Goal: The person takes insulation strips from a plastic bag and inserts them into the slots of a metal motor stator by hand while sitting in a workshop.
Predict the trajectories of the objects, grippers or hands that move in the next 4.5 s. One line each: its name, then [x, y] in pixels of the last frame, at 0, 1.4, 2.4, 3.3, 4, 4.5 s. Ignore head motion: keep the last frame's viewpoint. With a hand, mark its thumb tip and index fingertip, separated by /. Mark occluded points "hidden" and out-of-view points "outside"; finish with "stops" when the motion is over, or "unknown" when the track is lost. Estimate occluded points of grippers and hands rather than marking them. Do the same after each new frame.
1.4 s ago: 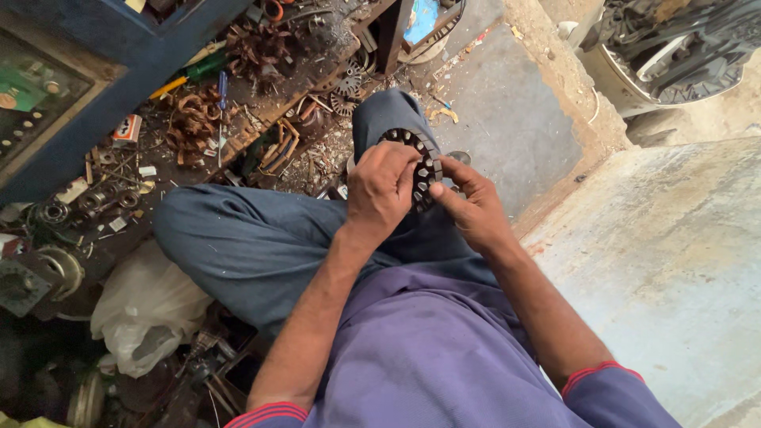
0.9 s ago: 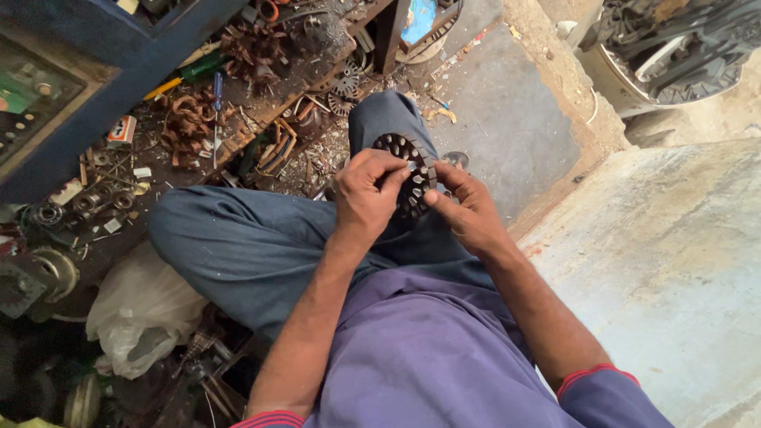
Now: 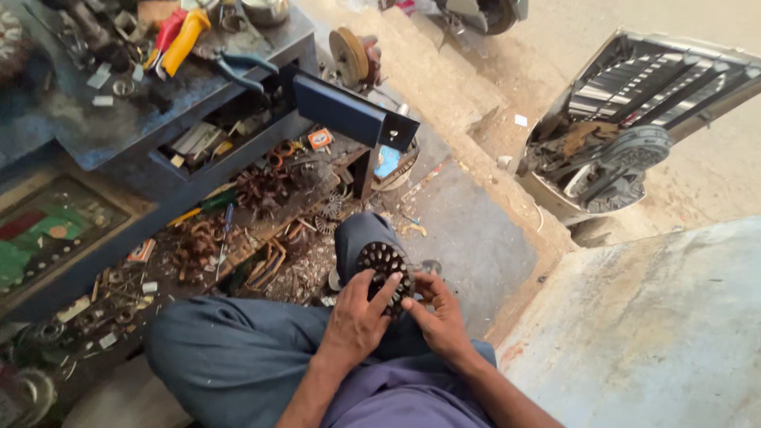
round slotted metal motor stator: [384, 276] [384, 260] [384, 260] [383, 271] [381, 273] [374, 283]
left hand: [386, 314]/[394, 271] [389, 309]/[389, 299] [402, 310]/[401, 297] [396, 278]/[391, 268] [382, 276]/[388, 264] [213, 363]/[205, 349]
right hand: [405, 300]/[409, 275] [407, 308]/[404, 299] [412, 306]/[413, 299] [405, 296]/[401, 273] [404, 290]/[405, 262] [405, 290]/[403, 264]

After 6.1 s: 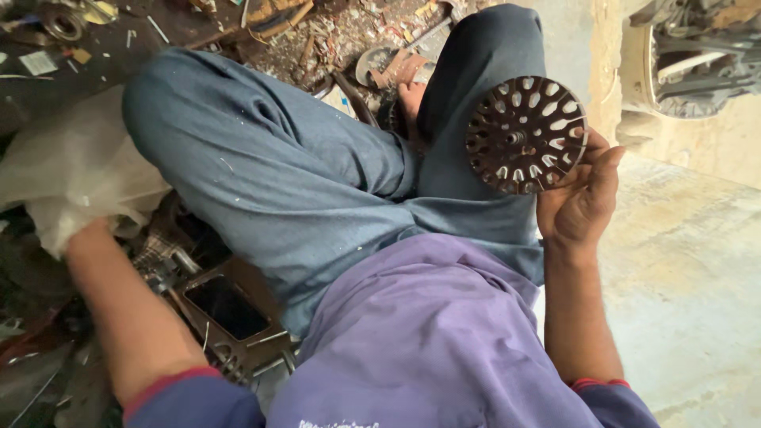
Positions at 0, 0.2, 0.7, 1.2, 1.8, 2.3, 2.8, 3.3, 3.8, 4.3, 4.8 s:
round slotted metal motor stator: [527, 136] [532, 142] [554, 158] [554, 158] [554, 158] [554, 158] [554, 158] [549, 151] [541, 133] [540, 133] [530, 138]
small white insulation strip: hidden hidden [464, 294] [518, 242] [510, 235] [538, 254] [536, 247] [577, 153] hidden hidden hidden
right hand: [628, 153]/[579, 130] [634, 173]/[583, 146] [534, 250]/[489, 240] [507, 247]/[503, 232] [513, 240]/[515, 229] [533, 248]/[539, 238] [533, 248]/[545, 249] [571, 152]/[558, 131] [533, 186]/[553, 143] [529, 186]/[551, 144] [523, 184]/[563, 141]

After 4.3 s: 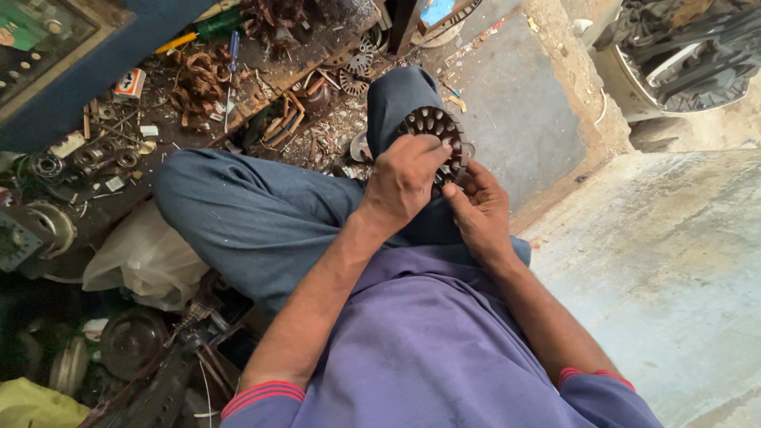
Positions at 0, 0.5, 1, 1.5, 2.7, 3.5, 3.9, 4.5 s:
small white insulation strip: hidden hidden [490, 212] [466, 216] [453, 215] [445, 207] [444, 215] [447, 213]
left hand: [435, 162]/[447, 147] [421, 177]/[441, 149] [422, 179]/[426, 149] [458, 228]/[467, 214] [441, 230]/[454, 218] [436, 215]/[438, 209] stops
right hand: [447, 187]/[456, 155] [446, 189]/[464, 150] [513, 176]/[486, 160] [502, 195]/[462, 192] [461, 212]/[462, 203] [454, 226]/[450, 219] [451, 221]/[451, 212] [453, 224]/[453, 210]

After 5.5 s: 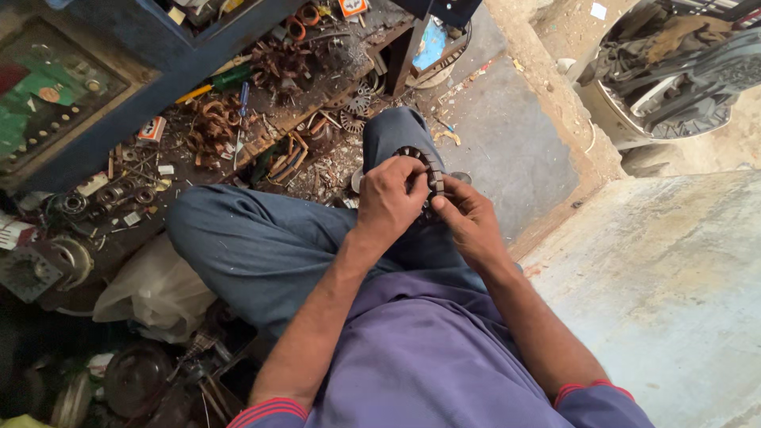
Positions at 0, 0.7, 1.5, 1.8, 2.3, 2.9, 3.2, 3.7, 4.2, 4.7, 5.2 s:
round slotted metal motor stator: [416, 182] [413, 187] [408, 197] [411, 201] [345, 222] [383, 196] [398, 196] [409, 196] [415, 198] [406, 195] [393, 222]
translucent white plastic bag: [155, 291] [155, 291] [155, 291] [155, 291] [155, 291] [156, 294] [179, 295] [173, 304] [177, 307] [171, 315] [155, 308]
left hand: [424, 174]/[421, 167] [414, 184]/[423, 171] [414, 201]/[422, 187] [346, 206]/[339, 187] [128, 349]/[117, 347] [170, 316]/[156, 307] [189, 313]/[184, 308] [200, 317]/[198, 314] [188, 309]/[187, 308] [203, 329]/[204, 325] [193, 333]/[189, 325]
right hand: [436, 200]/[432, 178] [440, 198]/[440, 171] [439, 205]/[440, 183] [451, 215]/[450, 190] [419, 211]/[413, 188] [459, 185]/[455, 182] [470, 182]/[468, 178] [479, 209]/[481, 204] [481, 213]/[483, 206] [474, 206]/[472, 198] [463, 229]/[464, 210]

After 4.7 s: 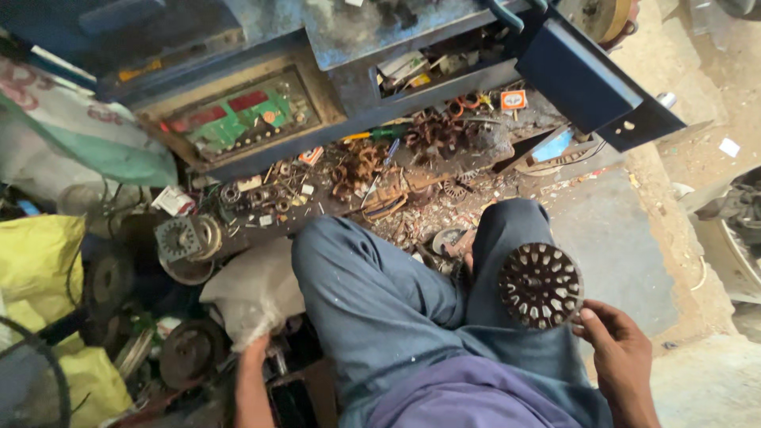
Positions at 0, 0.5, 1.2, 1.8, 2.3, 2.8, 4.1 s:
round slotted metal motor stator: [541, 285] [559, 323] [559, 323] [559, 323] [559, 323] [559, 323] [521, 306]
small white insulation strip: hidden [272, 316] [517, 383] [521, 359] [523, 367] [540, 363] [549, 299]
small white insulation strip: hidden hidden [524, 399] [550, 381] [561, 391] [574, 401] hidden
left hand: [271, 318]/[271, 315] [280, 326]/[277, 316] [511, 372]/[514, 364] [511, 356]/[511, 347] [516, 365]/[525, 358] [531, 373]/[535, 362] [549, 299]/[547, 287]
right hand: [587, 314]/[584, 304] [582, 338]/[588, 319] [531, 355]/[504, 357] [523, 365]/[526, 360] [531, 366]/[535, 362] [541, 374]/[546, 370] [567, 318]/[559, 300]

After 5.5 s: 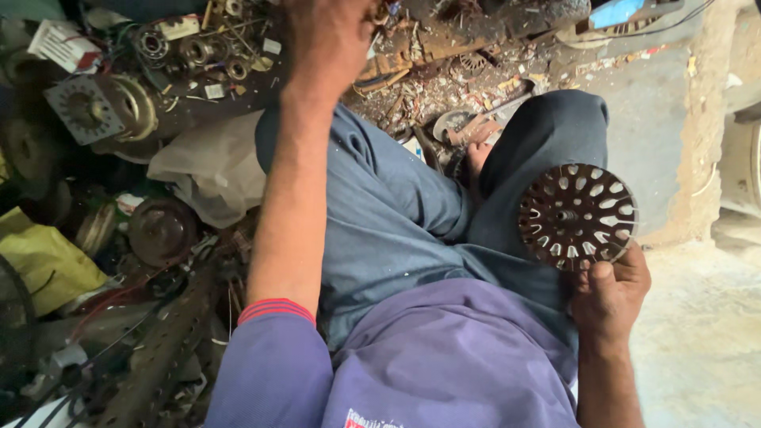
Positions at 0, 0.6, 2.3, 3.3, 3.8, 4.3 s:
tangled bundle of scrap copper windings: hidden [322, 29] [386, 8] outside [358, 1] [356, 12]
right hand: [604, 265]/[600, 238] [615, 266]/[598, 242] [617, 267]/[600, 243] [619, 270]/[599, 248] [620, 270]/[601, 242] [625, 270]/[604, 247]

